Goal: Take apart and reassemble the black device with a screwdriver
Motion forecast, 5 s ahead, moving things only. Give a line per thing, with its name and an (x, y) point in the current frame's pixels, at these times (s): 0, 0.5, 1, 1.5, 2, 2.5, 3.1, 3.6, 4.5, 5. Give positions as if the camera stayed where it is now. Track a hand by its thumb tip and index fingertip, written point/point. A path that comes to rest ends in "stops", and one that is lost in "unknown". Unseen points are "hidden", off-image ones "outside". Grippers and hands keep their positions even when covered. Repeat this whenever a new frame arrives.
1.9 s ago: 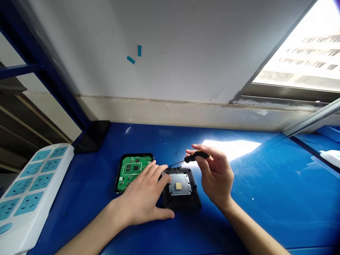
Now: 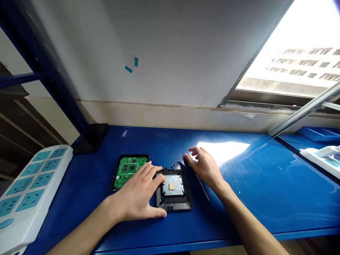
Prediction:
square metal plate with thermal pad: (173, 185) (173, 185) (170, 185) (169, 181) (175, 172) (175, 174) (174, 172) (174, 169) (173, 172) (174, 174)
left hand: (165, 217)/(165, 186) (165, 220)/(165, 182) (163, 215)/(166, 175) (165, 221)/(168, 167) (174, 186)/(183, 163) (170, 182)/(180, 166) (170, 181)/(177, 164) (169, 178)/(174, 162) (170, 176)/(178, 162) (177, 184)/(180, 165)
right hand: (185, 153)/(188, 151) (171, 201)/(171, 172) (177, 197)/(173, 178) (177, 196)/(173, 175) (180, 181)/(181, 164) (179, 182)/(180, 164) (176, 184)/(179, 162) (179, 180)/(181, 160) (176, 183)/(179, 162) (175, 187)/(178, 165)

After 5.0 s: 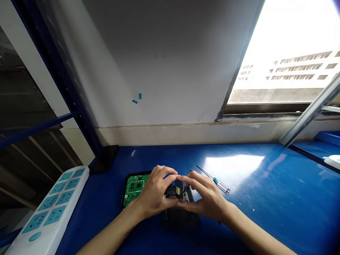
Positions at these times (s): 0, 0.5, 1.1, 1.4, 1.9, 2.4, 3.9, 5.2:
square metal plate with thermal pad: (179, 190) (180, 191) (178, 188) (180, 190) (178, 188) (177, 182) (178, 185) (177, 186)
left hand: (182, 200)/(182, 179) (183, 200)/(181, 180) (183, 198)/(180, 175) (183, 202)/(182, 177) (183, 204)/(180, 177) (174, 195)/(174, 172) (171, 195)/(174, 175) (183, 201)/(178, 174)
right hand: (178, 201)/(178, 178) (177, 203)/(177, 178) (176, 204)/(176, 173) (175, 199)/(175, 177) (179, 195)/(176, 176) (182, 191)/(180, 172) (182, 195)/(182, 175) (176, 208)/(176, 173)

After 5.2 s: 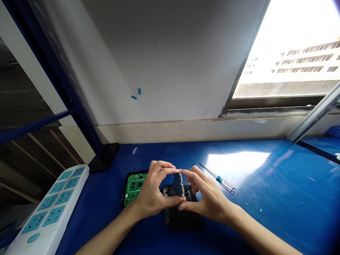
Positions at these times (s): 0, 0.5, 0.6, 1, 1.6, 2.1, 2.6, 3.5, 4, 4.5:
square metal plate with thermal pad: (179, 186) (185, 191) (183, 190) (181, 188) (181, 185) (181, 185) (181, 187) (181, 201) stops
left hand: (186, 201)/(180, 174) (193, 205)/(185, 178) (193, 205)/(184, 178) (190, 205)/(180, 177) (180, 197)/(177, 174) (178, 195)/(177, 173) (178, 200)/(177, 178) (180, 216)/(178, 198) (182, 219)/(180, 197) (179, 217)/(178, 198)
right hand: (178, 209)/(179, 172) (178, 205)/(177, 180) (179, 206)/(178, 179) (182, 200)/(181, 179) (187, 193)/(185, 174) (187, 193)/(185, 174) (188, 197)/(183, 177) (188, 214)/(183, 195) (188, 219)/(183, 198) (187, 183)/(184, 174)

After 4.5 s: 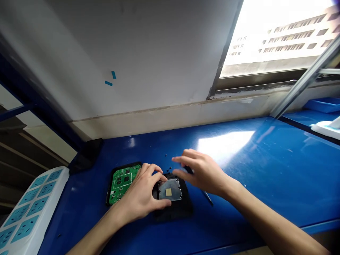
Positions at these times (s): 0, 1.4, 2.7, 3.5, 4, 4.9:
black and yellow screwdriver: (189, 169) (184, 152) (192, 156) (193, 156) (193, 156) (191, 160)
small black screw: hidden (167, 171) (178, 181) stops
left hand: (168, 204)/(167, 186) (169, 208)/(167, 188) (174, 209)/(176, 190) (176, 211)/(177, 187) (176, 210)/(177, 188) (171, 202)/(174, 187)
right hand: (174, 171)/(172, 162) (187, 151)/(190, 138) (193, 147)/(196, 135) (192, 148)/(195, 136) (192, 148)/(195, 135) (190, 159)/(194, 142)

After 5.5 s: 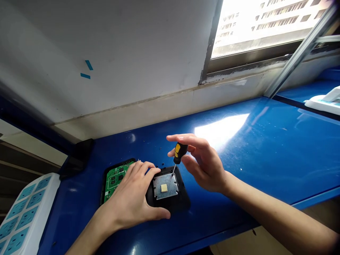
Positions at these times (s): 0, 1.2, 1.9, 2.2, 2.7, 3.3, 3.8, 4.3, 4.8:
black and yellow screwdriver: (178, 157) (176, 159) (172, 156) stops
small black screw: (173, 175) (164, 177) (163, 176) (162, 177) stops
left hand: (167, 214)/(162, 174) (161, 224)/(161, 171) stops
right hand: (182, 158)/(177, 140) (179, 160)/(176, 143) (181, 156)/(174, 137) (177, 155)/(173, 138) (185, 152)/(171, 137) (183, 150)/(172, 136) (172, 161)/(171, 145) (176, 155)/(171, 136) (185, 152)/(170, 136)

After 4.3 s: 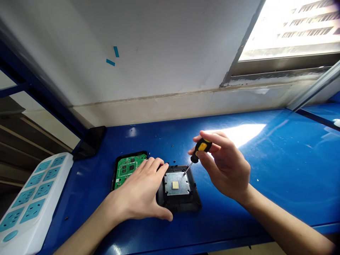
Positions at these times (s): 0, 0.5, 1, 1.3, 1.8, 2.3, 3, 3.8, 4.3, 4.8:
right hand: (199, 154)/(202, 134) (212, 152)/(201, 133) (197, 156)/(203, 139) (210, 154)/(201, 137) (197, 155)/(202, 143) (207, 153)/(201, 135) (208, 156)/(194, 140) (210, 158)/(192, 143) (188, 161)/(192, 145) (203, 155)/(194, 135)

